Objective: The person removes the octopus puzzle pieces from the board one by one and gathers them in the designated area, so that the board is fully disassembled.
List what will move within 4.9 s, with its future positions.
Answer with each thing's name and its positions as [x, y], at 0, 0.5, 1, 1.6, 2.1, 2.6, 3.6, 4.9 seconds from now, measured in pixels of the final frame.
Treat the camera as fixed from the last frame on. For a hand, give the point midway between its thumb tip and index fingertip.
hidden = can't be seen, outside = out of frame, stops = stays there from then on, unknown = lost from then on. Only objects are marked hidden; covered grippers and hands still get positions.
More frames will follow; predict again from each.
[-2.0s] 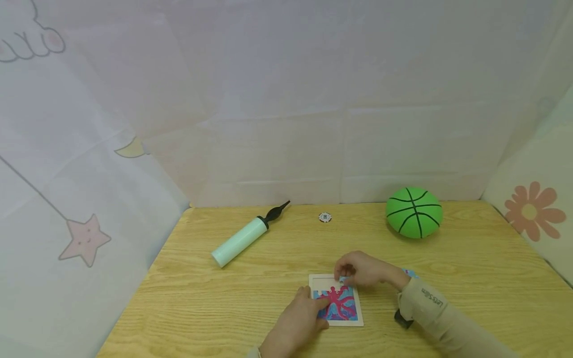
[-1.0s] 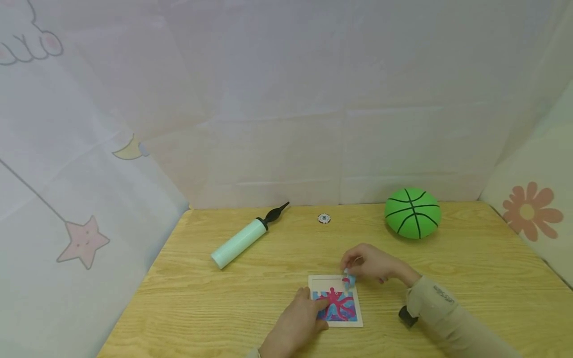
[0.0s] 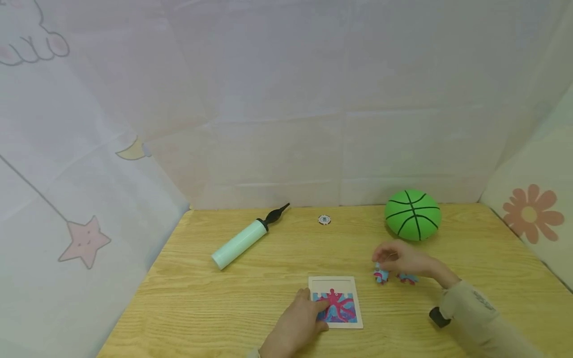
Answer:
blue and pink corner puzzle piece: [381, 275] [412, 278] [432, 280] stops
left hand: [323, 316] [322, 315] [323, 316] [323, 316] [322, 316] [321, 313] [314, 308] [312, 310]
right hand: [370, 264] [400, 267] [416, 270] [415, 268] [415, 269] [415, 270] [374, 266] [309, 289]

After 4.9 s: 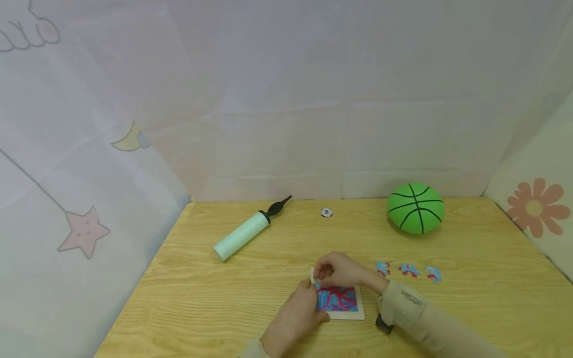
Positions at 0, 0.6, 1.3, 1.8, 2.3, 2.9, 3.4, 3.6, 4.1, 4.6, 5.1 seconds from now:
blue puzzle piece with pink stripe: [321, 290] [322, 289] [322, 288] [321, 288] [321, 288] [321, 289] [321, 288] [321, 288] [321, 286] [337, 281] [361, 284]
right hand: [311, 282] [311, 290] [312, 290] [313, 290] [312, 291] [312, 290] [311, 289] [311, 287] [312, 282] [325, 275] [350, 278]

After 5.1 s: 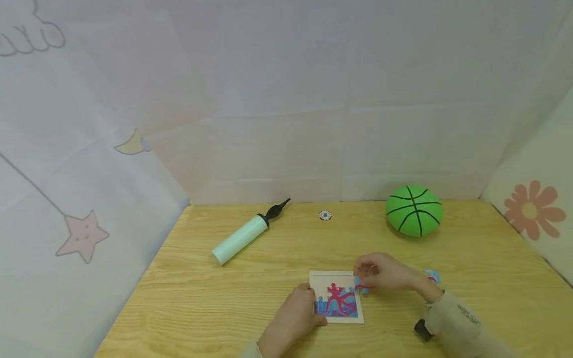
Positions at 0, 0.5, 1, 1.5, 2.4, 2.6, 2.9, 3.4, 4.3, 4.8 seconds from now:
blue puzzle piece with pink stripe: [361, 286] [380, 291] [386, 294] stops
right hand: [350, 281] [370, 287] [376, 288] [375, 286] [330, 282] [326, 280] [325, 281] [324, 282] [326, 290] [327, 293]

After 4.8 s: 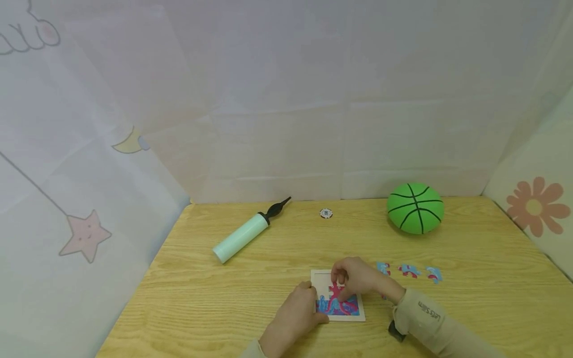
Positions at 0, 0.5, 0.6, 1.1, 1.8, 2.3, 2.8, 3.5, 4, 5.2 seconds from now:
mostly pink puzzle piece: [337, 291] [336, 291] [336, 291] [337, 290] [338, 287] [357, 281] [381, 281] [418, 298] [417, 297] [415, 291]
right hand: [328, 291] [328, 291] [329, 291] [329, 290] [329, 278] [350, 273] [375, 270] [406, 287] [404, 287] [362, 273]

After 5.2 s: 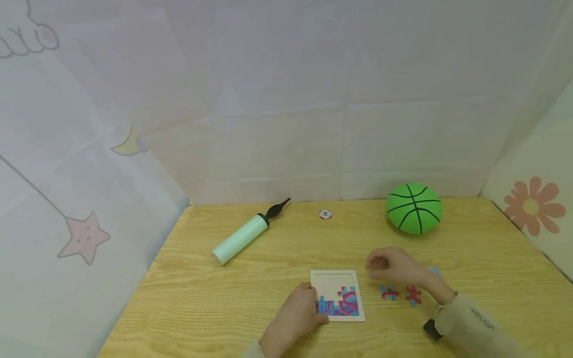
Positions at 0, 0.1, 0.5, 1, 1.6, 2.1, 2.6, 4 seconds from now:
blue puzzle piece with pink curve: [348, 293] [348, 293] [348, 293] [348, 293] [348, 292] [347, 292] [349, 294] [371, 289]
right hand: [361, 273] [354, 276] [336, 281] [333, 290] [335, 295] [336, 296] [334, 289] [356, 281]

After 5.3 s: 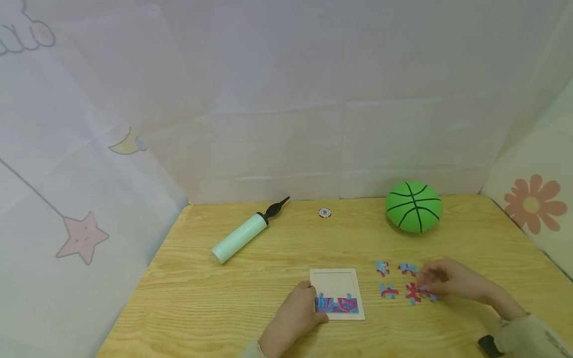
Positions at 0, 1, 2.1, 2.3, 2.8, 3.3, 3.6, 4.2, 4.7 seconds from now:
blue puzzle piece with pink curve: [428, 292] [442, 297] stops
right hand: [415, 284] [427, 291] [399, 263] [373, 262] [330, 283] [321, 293] [317, 297] [316, 299] [315, 303]

